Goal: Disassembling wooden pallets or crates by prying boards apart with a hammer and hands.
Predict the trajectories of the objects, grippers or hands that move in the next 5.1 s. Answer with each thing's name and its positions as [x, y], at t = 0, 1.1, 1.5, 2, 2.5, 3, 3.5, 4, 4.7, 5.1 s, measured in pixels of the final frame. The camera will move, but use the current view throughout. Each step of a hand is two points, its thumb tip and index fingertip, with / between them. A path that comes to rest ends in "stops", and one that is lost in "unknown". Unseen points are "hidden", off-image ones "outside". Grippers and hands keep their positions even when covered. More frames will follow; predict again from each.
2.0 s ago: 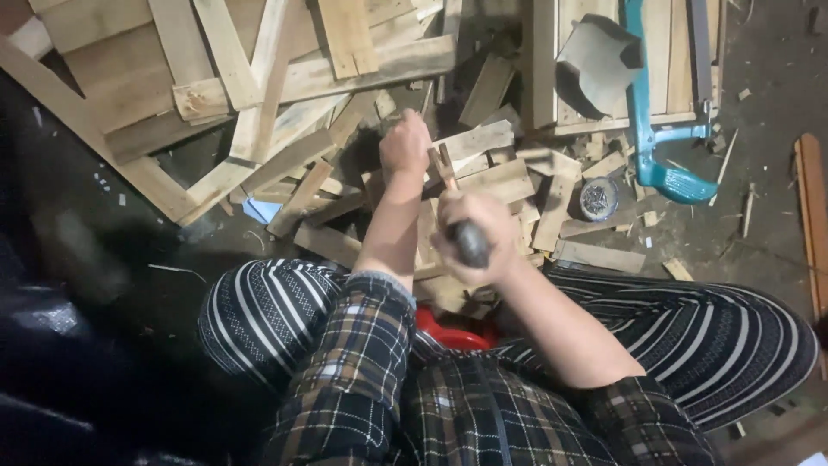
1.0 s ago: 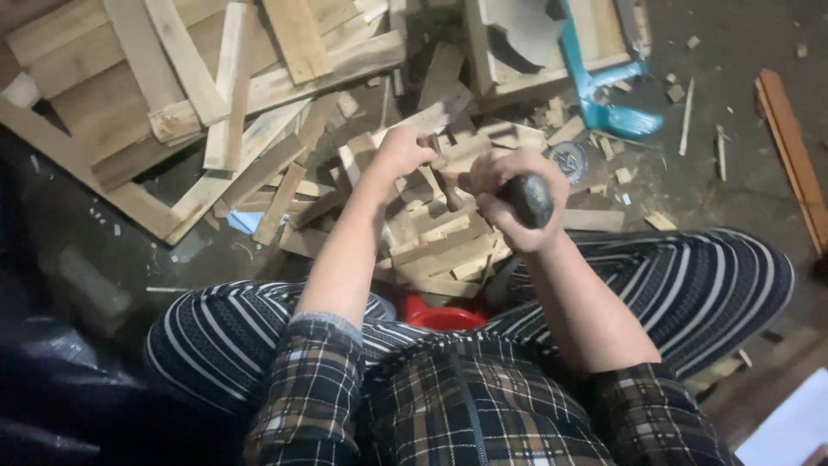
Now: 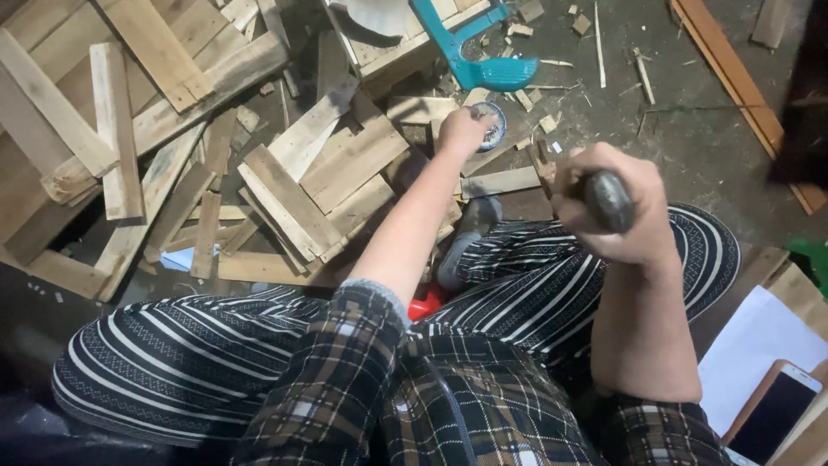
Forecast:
claw hammer with dark grip: [569, 181] [354, 216] [337, 211] [377, 211] [387, 211] [395, 211] [380, 181] [386, 167] [326, 183] [314, 172]
U-shaped frame of nailed wooden slats: [291, 205] [300, 191] [298, 194] [300, 192] [314, 195] [332, 210] [333, 217] [341, 218] [287, 211] [287, 211]
left hand: [489, 121]/[476, 117] [345, 176]/[272, 185] [353, 176]/[299, 157] [338, 157]/[281, 137] [312, 170]/[284, 160] [288, 179]/[280, 192] [294, 182]/[278, 199] [302, 179]/[289, 196] [320, 96]/[305, 99] [307, 100]/[299, 90]
right hand: [547, 201]/[562, 193] [326, 169]/[323, 153] [312, 159]/[314, 141] [366, 179]/[372, 157] [377, 163]/[388, 141] [389, 153]/[397, 137] [363, 101]/[366, 93] [380, 83]/[381, 73] [310, 178]/[308, 152] [315, 175]/[318, 156]

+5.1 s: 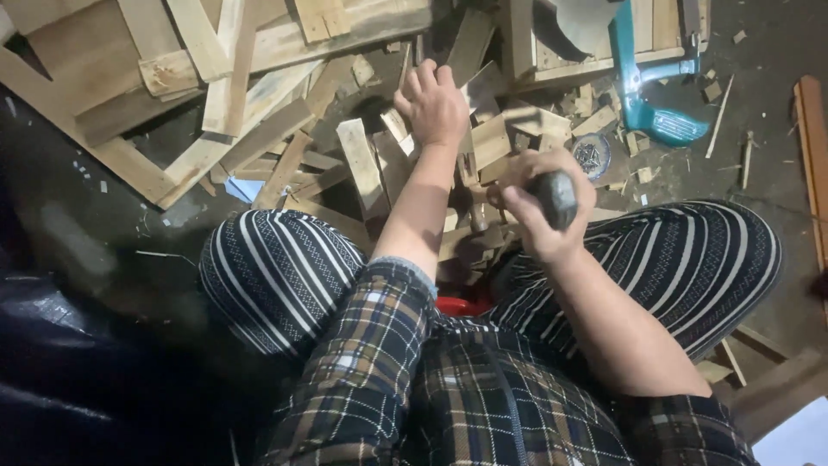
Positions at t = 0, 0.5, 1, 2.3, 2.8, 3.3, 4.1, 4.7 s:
claw hammer with dark grip: [511, 197] [582, 243] [560, 210] [523, 148] [523, 171] [565, 199] [661, 231] [758, 284]
left hand: [451, 91]/[448, 79] [445, 83]/[440, 83] [452, 117]/[434, 94] [487, 124]/[458, 121] [477, 104]/[463, 120] [461, 97]/[455, 109] [538, 176]/[519, 174] [603, 186]/[594, 192]
right hand: [508, 198]/[526, 185] [603, 270]/[623, 264] [541, 193]/[553, 177] [528, 40]/[530, 60] [511, 108]/[530, 85] [575, 168]/[598, 157] [710, 221]/[736, 213] [754, 288]/[783, 292]

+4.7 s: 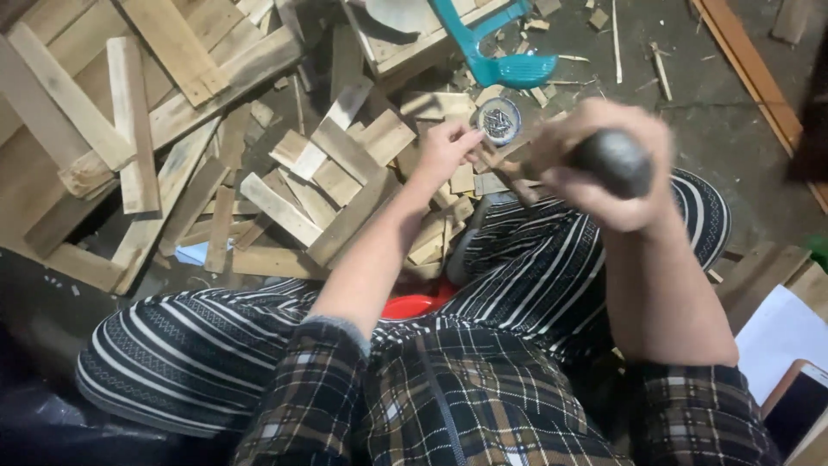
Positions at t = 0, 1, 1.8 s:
claw hammer with dark grip: [543, 168] [490, 161] [351, 241]
U-shaped frame of nailed wooden slats: [334, 205] [333, 208] [193, 210]
left hand: [479, 134]/[475, 143] [381, 222]/[351, 198] [178, 230]/[187, 177]
right hand: [545, 174]/[562, 167] [513, 123]/[526, 102] [368, 245]/[351, 247]

